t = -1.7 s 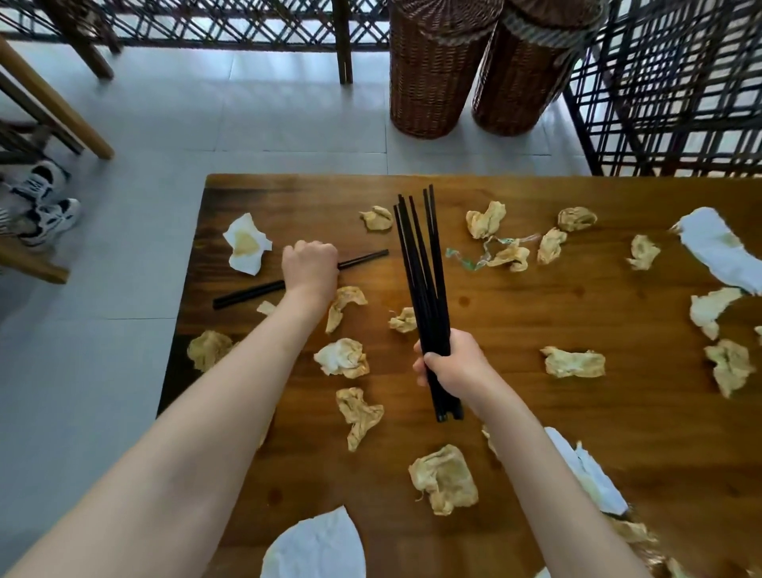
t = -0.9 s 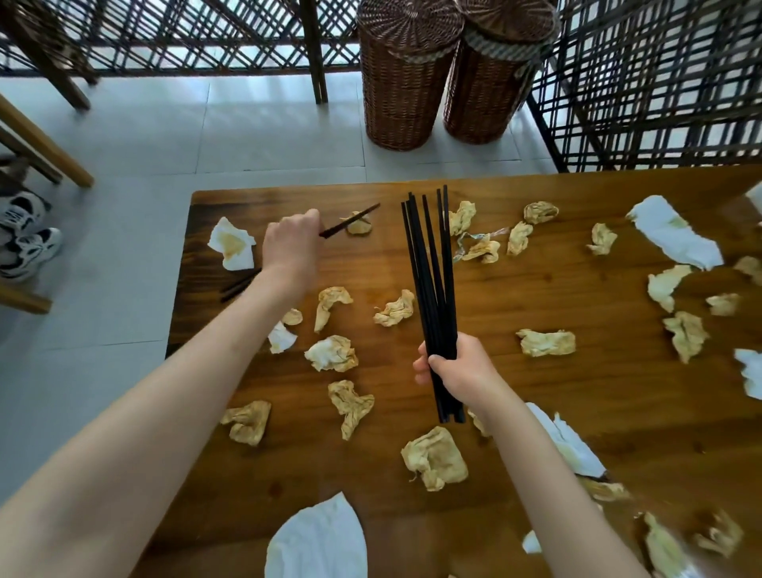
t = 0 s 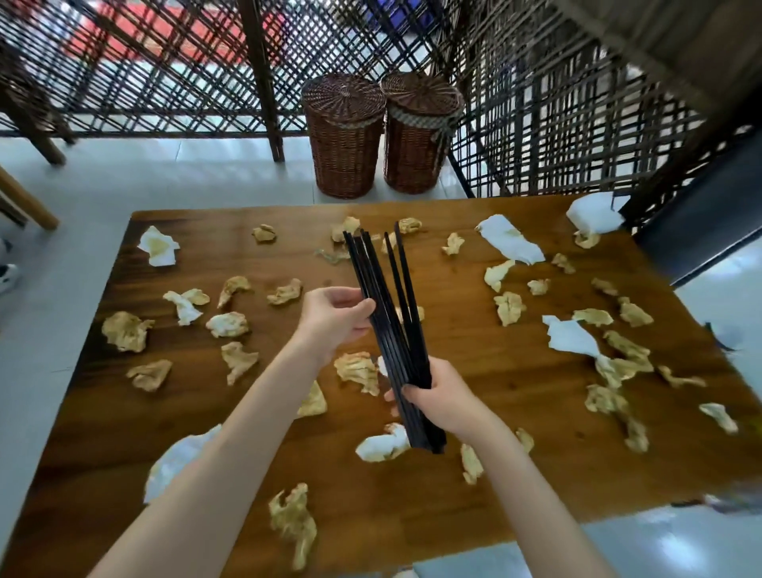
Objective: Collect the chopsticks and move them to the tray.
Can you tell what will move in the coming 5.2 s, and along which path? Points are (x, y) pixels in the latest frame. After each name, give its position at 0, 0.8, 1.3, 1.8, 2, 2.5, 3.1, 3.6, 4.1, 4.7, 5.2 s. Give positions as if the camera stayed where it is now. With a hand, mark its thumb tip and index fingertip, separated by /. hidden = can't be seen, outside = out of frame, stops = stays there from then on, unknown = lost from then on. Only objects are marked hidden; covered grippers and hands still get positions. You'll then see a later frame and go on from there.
bundle of black chopsticks: (399, 340) (500, 346) outside outside outside outside outside (750, 489) stops
left hand: (374, 301)/(364, 294) (455, 305)/(449, 296) (722, 351)/(721, 345) outside outside outside outside (756, 418)/outside (759, 417)/outside outside outside
right hand: (400, 381)/(388, 370) (472, 395)/(470, 386) (749, 445)/(751, 448) outside outside outside outside outside outside/(752, 473) outside/(752, 466) outside/(753, 467)

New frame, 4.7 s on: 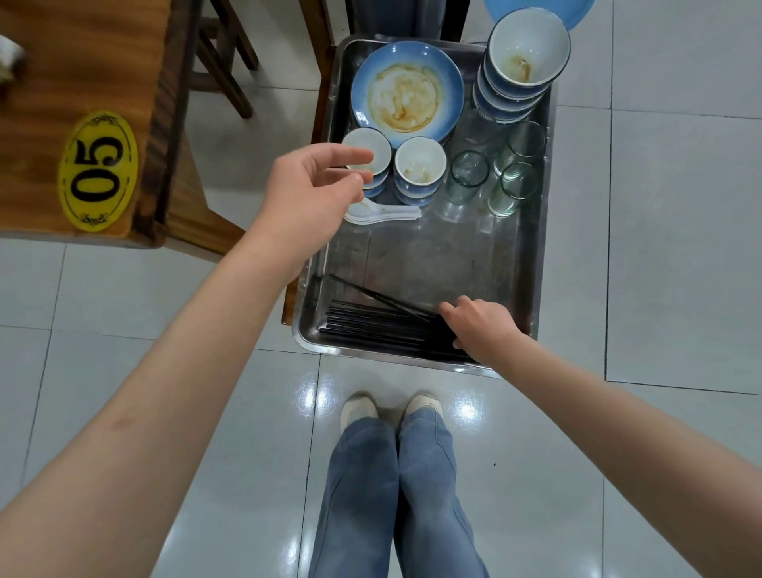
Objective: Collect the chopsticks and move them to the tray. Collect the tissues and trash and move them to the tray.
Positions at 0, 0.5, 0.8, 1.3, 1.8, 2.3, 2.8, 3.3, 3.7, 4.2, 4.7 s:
bundle of black chopsticks: (399, 329) (397, 331) (396, 331) (418, 354) (418, 354) hidden hidden hidden hidden hidden hidden
left hand: (356, 177)/(377, 154) (353, 190)/(370, 169) (351, 188)/(369, 165) (325, 85)/(347, 32) unknown
right hand: (459, 333)/(449, 308) (472, 326)/(450, 310) (475, 326)/(449, 307) (459, 249)/(467, 160) unknown

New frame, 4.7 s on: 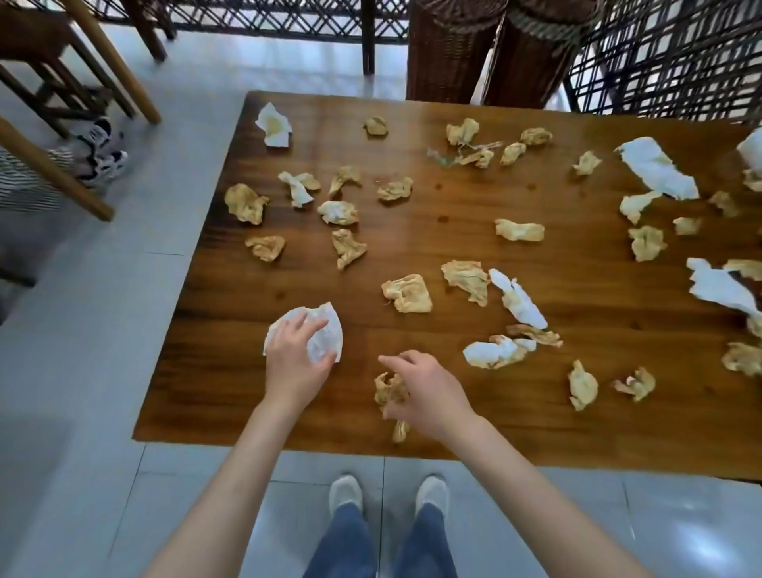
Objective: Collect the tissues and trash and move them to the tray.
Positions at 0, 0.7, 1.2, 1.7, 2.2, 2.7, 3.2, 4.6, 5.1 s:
wide white napkin: (306, 334) (351, 309) (432, 290) (430, 285) (454, 261) (492, 279) (442, 239) (263, 219) (282, 235)
long crumpled brown tissue: (392, 399) (447, 369) (523, 334) hidden hidden hidden hidden hidden hidden
long white tissue: (518, 299) (518, 299) (518, 299) (498, 287) (527, 277) (546, 273) (514, 200) hidden hidden
twisted white and brown tissue: (498, 352) (498, 352) (498, 352) (485, 335) (517, 303) (534, 297) (505, 216) (313, 222) (320, 232)
folded brown tissue: (265, 248) (265, 248) (265, 248) (265, 248) (265, 248) (265, 248) (265, 248) (273, 251) (279, 263)
round crumpled brown tissue: (245, 203) (245, 203) (245, 203) (245, 203) (245, 203) (245, 203) (245, 203) (246, 201) (260, 213)
left hand: (332, 350)/(326, 320) (337, 318)/(351, 299) (422, 300)/(427, 272) (421, 299)/(422, 270) (433, 275)/(443, 244) (481, 296)/(484, 261) (427, 260)/(432, 227) (276, 221)/(259, 202) (290, 244)/(280, 211)
right hand: (381, 408)/(377, 353) (447, 367)/(436, 347) (516, 331)/(514, 310) (491, 348)/(500, 297) (523, 321)/(526, 290) (540, 317)/(545, 286) (513, 232)/(522, 194) (318, 236)/(330, 202) (326, 254)/(335, 225)

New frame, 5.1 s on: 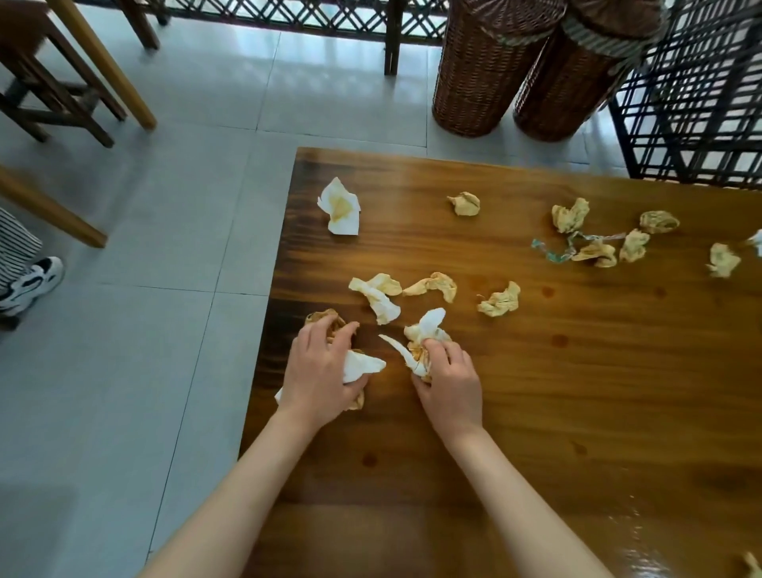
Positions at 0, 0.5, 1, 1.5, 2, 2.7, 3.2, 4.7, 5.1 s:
wide white napkin: (361, 365) (365, 378) (361, 373) (371, 379) (397, 275) (377, 286) (370, 216) outside outside
twisted white and brown tissue: (405, 355) (406, 354) (415, 356) (415, 359) (440, 273) (422, 279) (469, 285) outside outside
folded brown tissue: (355, 399) (356, 400) (370, 414) hidden hidden hidden hidden hidden hidden
round crumpled brown tissue: (324, 323) (332, 329) (340, 336) hidden hidden hidden hidden hidden hidden
crumpled tan tissue: (500, 300) (500, 300) (500, 300) (500, 300) (500, 300) (500, 300) (488, 281) hidden hidden
stained white tissue: (339, 206) (339, 206) (339, 206) (339, 206) (339, 206) (339, 206) (330, 187) hidden hidden
left hand: (369, 373)/(352, 325) (354, 395)/(352, 365) (387, 385)/(360, 335) (385, 392)/(364, 347) (407, 284)/(390, 253) (387, 293)/(380, 268) (372, 226)/(358, 193) outside outside
right hand: (412, 383)/(424, 348) (411, 378)/(423, 347) (423, 376)/(435, 345) (425, 381)/(434, 351) (445, 288)/(461, 256) (435, 283)/(437, 265) (467, 295)/(486, 263) outside outside

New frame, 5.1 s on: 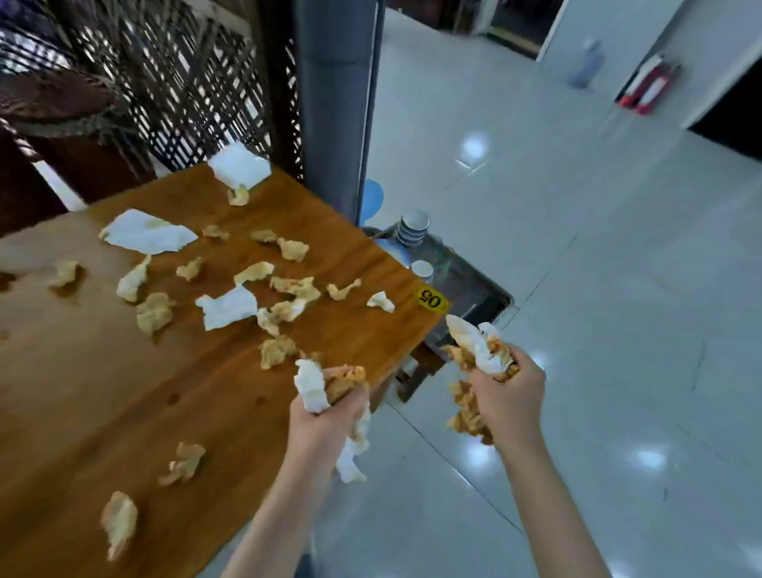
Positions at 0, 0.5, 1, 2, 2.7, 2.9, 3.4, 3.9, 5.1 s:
wide white napkin: (312, 385) (459, 282) (439, 287) (443, 311) (460, 303) (460, 303) hidden hidden hidden
twisted white and brown tissue: (476, 343) (522, 256) (476, 273) (446, 298) (446, 298) hidden hidden hidden hidden
left hand: (363, 386)/(356, 383) (486, 276)/(484, 268) (452, 277)/(453, 282) (437, 299)/(420, 305) (469, 222)/(433, 223) (451, 232)/(413, 222) (251, 453)/(158, 465) outside outside
right hand: (462, 363)/(472, 351) (516, 262)/(520, 252) (481, 272)/(483, 264) (465, 289)/(460, 282) (483, 231)/(464, 210) (463, 235)/(441, 207) (301, 354)/(275, 301) outside outside

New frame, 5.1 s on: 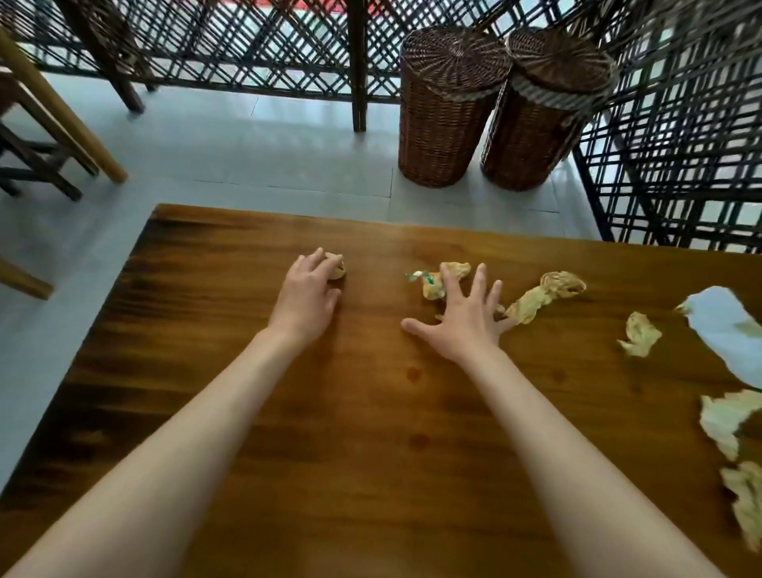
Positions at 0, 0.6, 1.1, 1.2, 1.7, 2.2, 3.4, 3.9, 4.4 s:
small brown tissue wad: (335, 267) (335, 290) (347, 319) (348, 321) (518, 309) (560, 300) (554, 384) (567, 403) (614, 460)
crumpled tan tissue: (450, 274) (463, 279) (500, 307) (521, 311) (669, 303) hidden hidden hidden hidden
green and clear plastic wrapper: (420, 278) (438, 299) (476, 319) (496, 324) (634, 313) (617, 330) (695, 397) (686, 403) outside
oval brown tissue wad: (563, 284) (563, 284) (563, 284) (563, 284) (563, 284) (568, 284) (561, 373) hidden hidden
pale cream tissue: (726, 420) (726, 420) (726, 420) (726, 420) (726, 420) (726, 420) outside hidden hidden
left hand: (334, 288)/(336, 250) (328, 296)/(338, 284) (336, 319)/(341, 304) (339, 323)/(348, 299) (517, 315)/(517, 294) (570, 304)/(569, 258) (562, 391)/(554, 355) (568, 409)/(559, 379) (606, 478)/(617, 446)
right hand: (401, 319)/(444, 261) (445, 312)/(450, 297) (476, 339)/(479, 336) (493, 345)/(497, 340) (641, 330)/(640, 313) (615, 341)/(629, 304) (702, 407)/(707, 376) (698, 421)/(706, 396) outside

